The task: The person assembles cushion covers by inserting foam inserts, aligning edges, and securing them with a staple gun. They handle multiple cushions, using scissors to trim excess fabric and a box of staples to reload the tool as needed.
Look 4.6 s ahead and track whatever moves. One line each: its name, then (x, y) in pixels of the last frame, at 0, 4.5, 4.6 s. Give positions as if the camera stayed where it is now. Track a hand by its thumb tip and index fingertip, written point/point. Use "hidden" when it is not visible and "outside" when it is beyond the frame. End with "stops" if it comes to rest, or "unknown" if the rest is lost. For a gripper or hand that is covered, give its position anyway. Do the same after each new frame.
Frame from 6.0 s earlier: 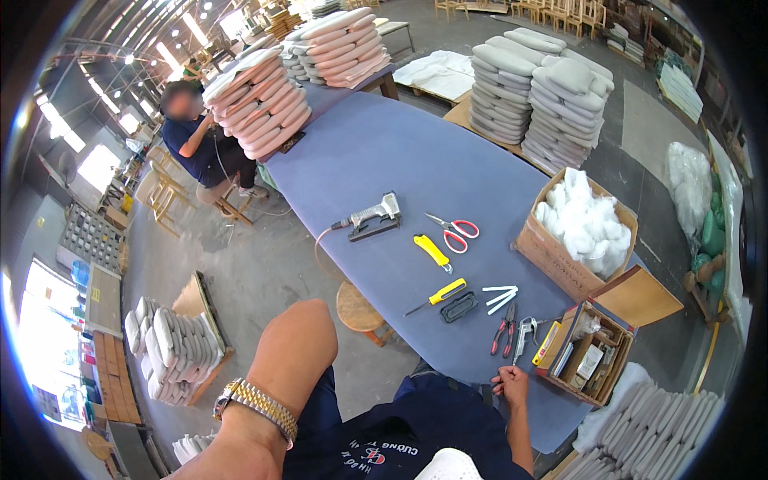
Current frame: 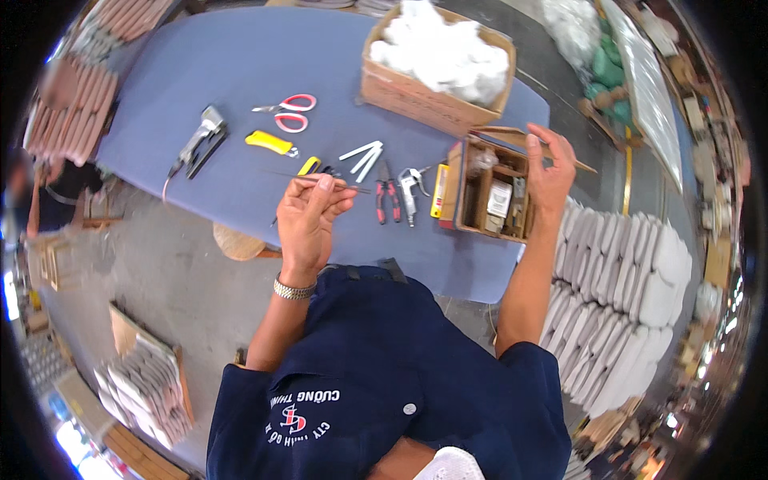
left hand: (324, 181)/(325, 179) (202, 380)/(194, 378) (201, 376)/(194, 374)

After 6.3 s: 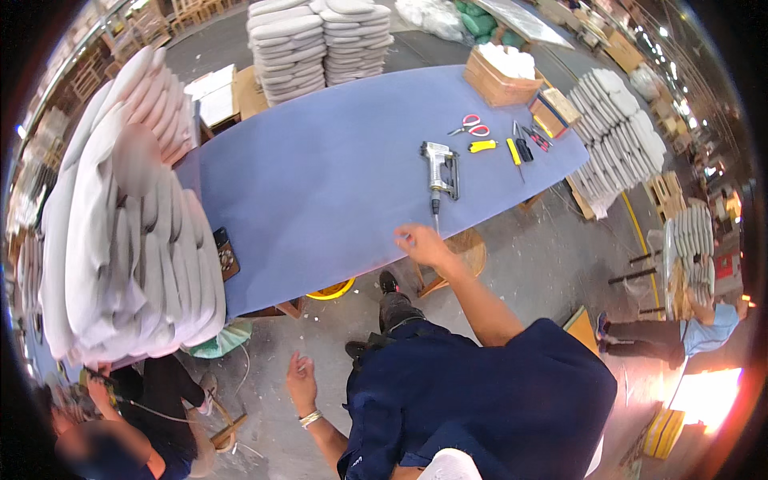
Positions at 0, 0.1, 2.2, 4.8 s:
left hand: (310, 362)/(295, 352) (329, 350)/(315, 337) (260, 167)/(258, 169) unknown
right hand: (397, 242)/(396, 233) (409, 220)/(413, 208) (380, 199)/(381, 180) (456, 367)/(458, 376)

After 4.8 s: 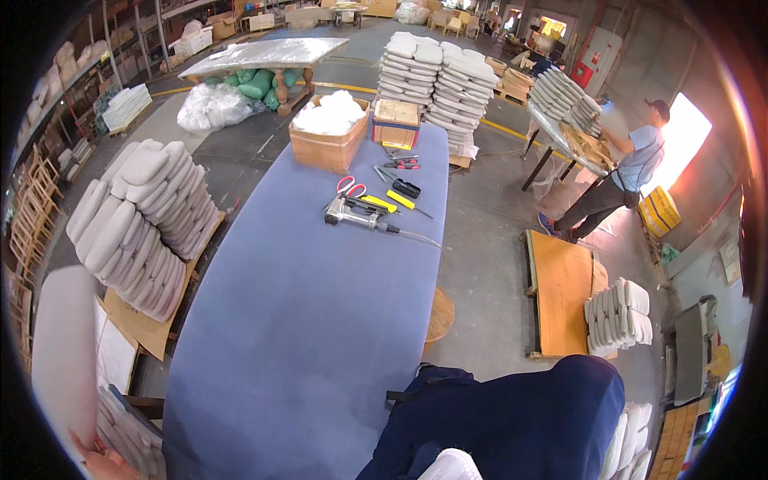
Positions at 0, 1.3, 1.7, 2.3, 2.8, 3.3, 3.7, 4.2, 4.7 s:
grey fabric-covered cushion: hidden (351, 334) (364, 332) (364, 330) (361, 333) (357, 320) (349, 359) (333, 382) (318, 368)
right hand: (517, 389)/(521, 388) (318, 214)/(300, 220) (332, 228)/(328, 244) (339, 231)/(335, 247) (332, 233)/(330, 247) (323, 229)/(319, 240) (303, 253)/(297, 265) (318, 333)/(290, 329) (356, 362)/(308, 348)

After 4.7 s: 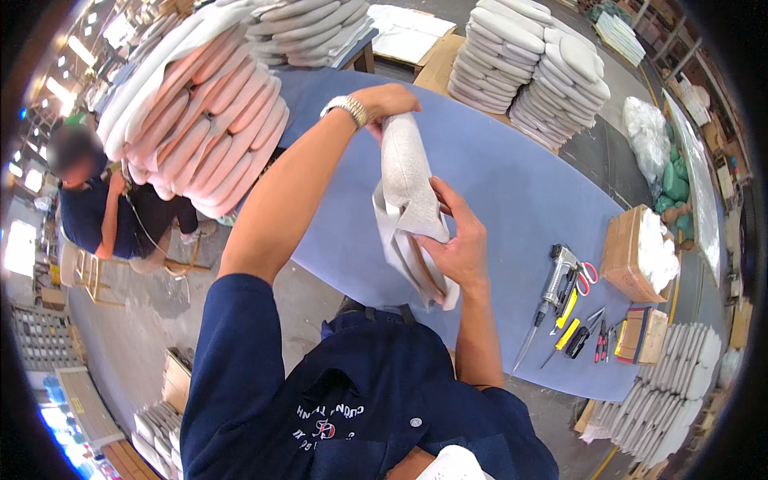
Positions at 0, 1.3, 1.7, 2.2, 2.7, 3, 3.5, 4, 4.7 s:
grey fabric-covered cushion: (410, 198) (438, 245) (402, 250) (398, 254) (401, 254) (401, 248) (424, 235) (500, 194) (499, 164)
left hand: (423, 108)/(410, 115) (403, 279)/(396, 234) (367, 271)/(369, 228) (378, 305)/(383, 249) (381, 310)/(391, 257) (404, 306)/(413, 253) (451, 295)/(454, 246) (512, 178)/(504, 161) (473, 140)/(479, 115)
right hand: (411, 232)/(433, 178) (439, 220)/(434, 218) (416, 221)/(410, 218) (422, 283)/(418, 288) (425, 311)/(436, 308) (446, 283)/(447, 278) (496, 254)/(504, 271) (530, 155)/(516, 192) (497, 124)/(487, 155)

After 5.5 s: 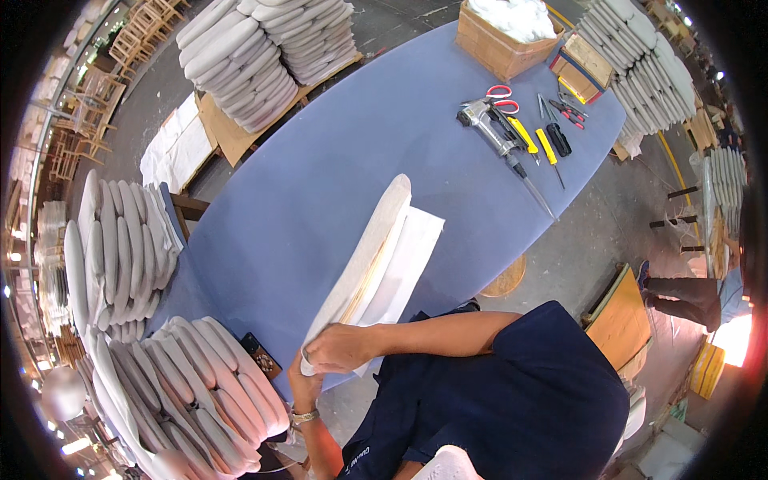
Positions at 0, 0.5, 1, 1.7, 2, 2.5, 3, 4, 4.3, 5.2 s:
grey fabric-covered cushion: (370, 274) (372, 289) (375, 298) (382, 277) (376, 283) (381, 278) (378, 282) (381, 271) (391, 258) (395, 223)
left hand: (329, 363)/(311, 346) (345, 368)/(320, 348) (324, 335)/(289, 317) (321, 215)/(312, 191) (334, 208)/(314, 190) (340, 204)/(323, 185) (338, 215)/(322, 197) (344, 192)/(343, 192) (361, 185)/(363, 190) (391, 146)/(396, 138)
right hand: (316, 371)/(321, 362) (412, 195)/(409, 180) (445, 210)/(445, 220) (416, 317)/(409, 262) (379, 286)/(375, 244) (385, 258)/(379, 236) (347, 203)/(351, 192) (346, 185)/(356, 191) (362, 189)/(375, 194) (392, 169)/(405, 177)

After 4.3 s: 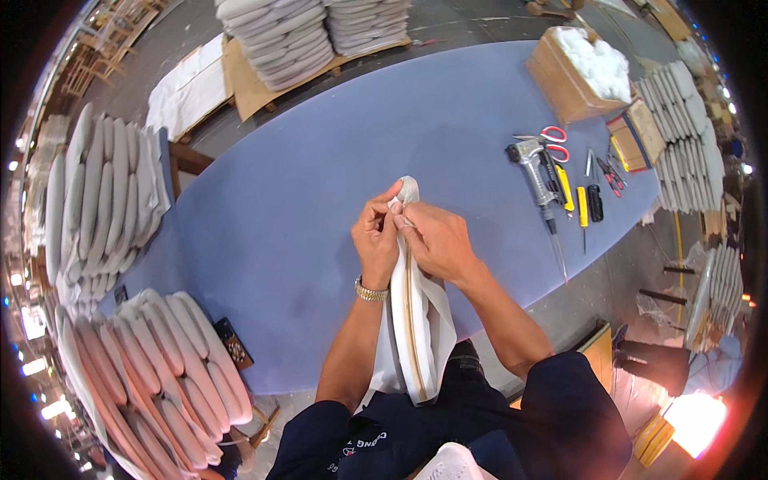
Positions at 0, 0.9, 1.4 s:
grey fabric-covered cushion: (408, 300) (422, 261) (422, 262)
left hand: (394, 205)/(394, 211) (440, 168)/(446, 160) (439, 178)/(445, 162)
right hand: (399, 217)/(409, 224) (435, 198)/(446, 210) (424, 229)/(438, 230)

